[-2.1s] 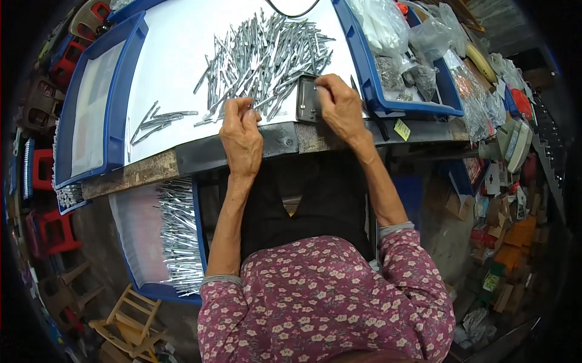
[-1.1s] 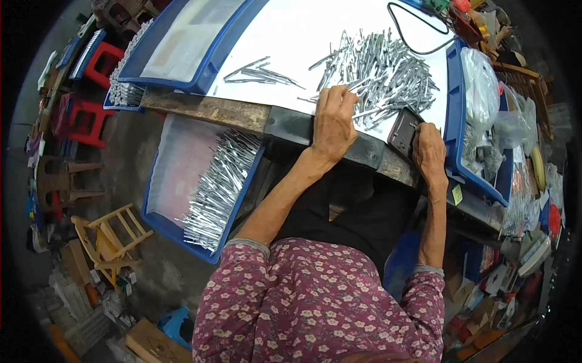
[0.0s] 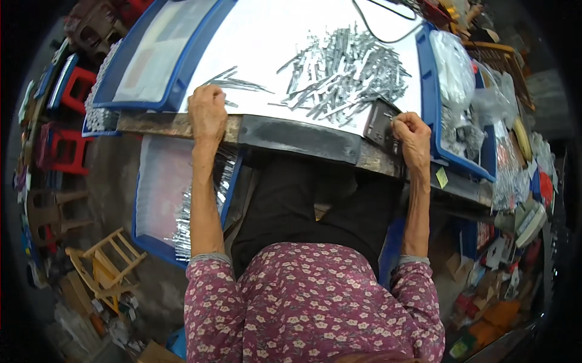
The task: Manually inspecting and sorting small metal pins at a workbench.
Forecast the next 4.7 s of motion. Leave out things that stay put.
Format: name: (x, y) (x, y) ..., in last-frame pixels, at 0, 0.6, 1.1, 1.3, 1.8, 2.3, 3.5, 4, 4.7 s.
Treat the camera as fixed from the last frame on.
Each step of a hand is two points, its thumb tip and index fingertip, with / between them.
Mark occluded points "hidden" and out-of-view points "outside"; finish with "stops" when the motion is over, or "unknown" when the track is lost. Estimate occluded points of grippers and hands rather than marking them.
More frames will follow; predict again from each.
slim silver metal rod: hidden hidden hidden (206, 93) (205, 99) (289, 108) (353, 125) stops
left hand: (221, 95)/(220, 94) (214, 90)/(213, 86) (217, 96)/(214, 87) (207, 102)/(205, 87) (204, 115)/(199, 91) (288, 108)/(291, 93) (346, 127)/(349, 124) (351, 129)/(350, 125) (348, 132)/(349, 131)
right hand: (397, 122)/(396, 122) (399, 125)/(397, 119) (400, 128)/(399, 122) (401, 129)/(400, 123) (400, 127)/(399, 122) (395, 129)/(391, 123) (362, 127)/(364, 123) stops

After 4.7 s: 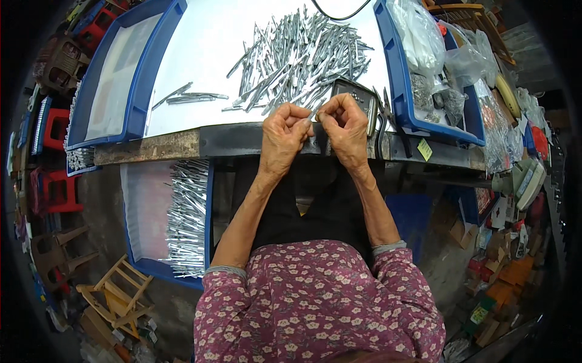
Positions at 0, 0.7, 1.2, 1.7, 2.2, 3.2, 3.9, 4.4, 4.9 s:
right hand: (321, 115)/(326, 113) (321, 113)/(326, 110) (316, 113)/(322, 109) (319, 112)/(323, 107) (316, 113)/(322, 108) (316, 109)/(320, 103) (316, 110)/(323, 99) (320, 100)/(317, 94) (365, 72)/(343, 68)

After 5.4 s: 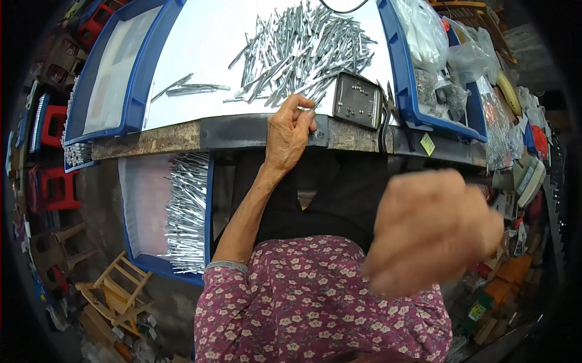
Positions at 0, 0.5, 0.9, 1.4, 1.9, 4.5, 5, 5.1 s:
right hand: (424, 286)/(405, 284) (410, 342)/(400, 348) (482, 350)/(473, 358) (488, 353)/(483, 361) (506, 328)/(503, 339) unknown

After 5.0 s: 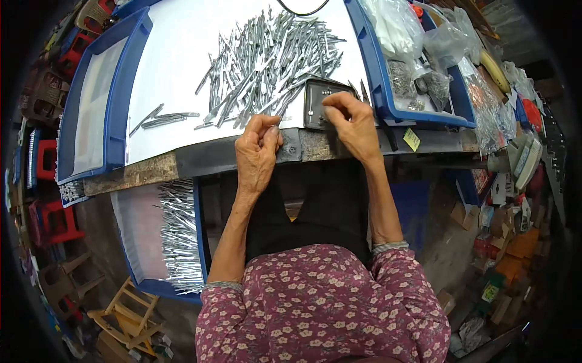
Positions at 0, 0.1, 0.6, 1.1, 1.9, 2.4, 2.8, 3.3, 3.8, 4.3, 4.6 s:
slim silver metal rod: (281, 116) (281, 115) (279, 115) (276, 119) (275, 119) (263, 111) (259, 109) (258, 105) (258, 105) (262, 111) (259, 116)
left hand: (275, 128)/(280, 123) (275, 128)/(279, 123) (276, 128)/(279, 120) (274, 126)/(274, 119) (267, 125)/(270, 119) (260, 120)/(262, 115) (254, 119)/(256, 116) (250, 121)/(253, 116) (251, 121)/(253, 117) (257, 121)/(259, 118) (250, 122)/(253, 119)
right hand: (330, 108)/(328, 102) (322, 109)/(322, 103) (317, 109)/(320, 106) (286, 121)/(289, 116) (283, 121)/(287, 112) (270, 113)/(276, 96) (266, 111)/(270, 95) (262, 105)/(261, 98) (262, 105)/(264, 92) (267, 101)/(267, 88) (266, 101)/(266, 89)

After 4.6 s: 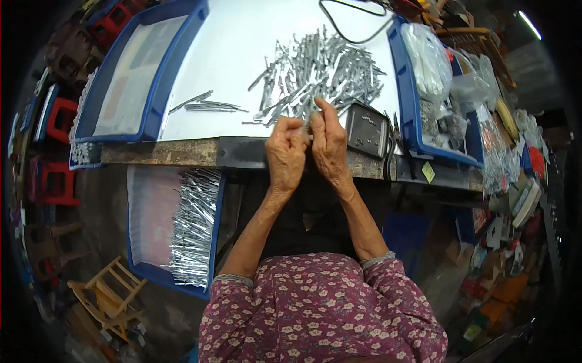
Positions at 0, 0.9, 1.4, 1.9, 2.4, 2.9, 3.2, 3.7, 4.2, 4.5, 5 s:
slim silver metal rod: hidden hidden hidden hidden hidden (186, 110) (185, 107) (189, 110) (192, 111) (225, 118) (291, 139)
left hand: (298, 129)/(301, 127) (291, 127)/(298, 114) (280, 123)/(284, 113) (224, 112)/(228, 103) (205, 118)/(204, 116) (190, 124)/(186, 104) (183, 126)/(180, 102) (185, 126)/(181, 115) (184, 118)/(185, 112) (211, 120)/(219, 109) (293, 138)/(296, 129)
right hand: (318, 114)/(318, 103) (377, 126)/(377, 123) (373, 124)/(375, 121) (377, 121)/(378, 121) (377, 121)/(376, 120) (376, 123)/(376, 121) (377, 124)/(376, 121) (376, 126)/(376, 122) (376, 127)/(375, 123) (359, 131)/(357, 126) (329, 134)/(325, 127)

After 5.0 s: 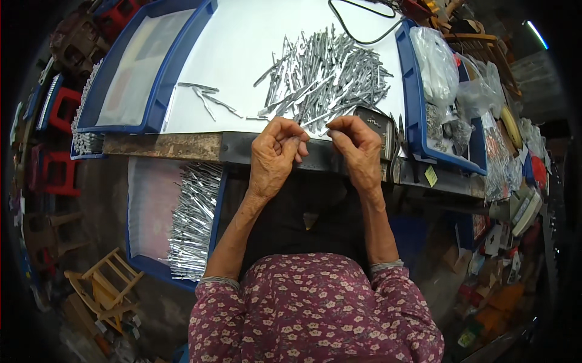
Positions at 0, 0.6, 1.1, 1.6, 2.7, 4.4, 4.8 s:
slim silver metal rod: (296, 136) (322, 131) (320, 133) (321, 137) (320, 132) (323, 131) (325, 130)
left hand: (298, 136)/(302, 127) (316, 144)/(320, 131) (314, 140)/(316, 131) (313, 144)/(317, 139) (314, 140)/(316, 137) stops

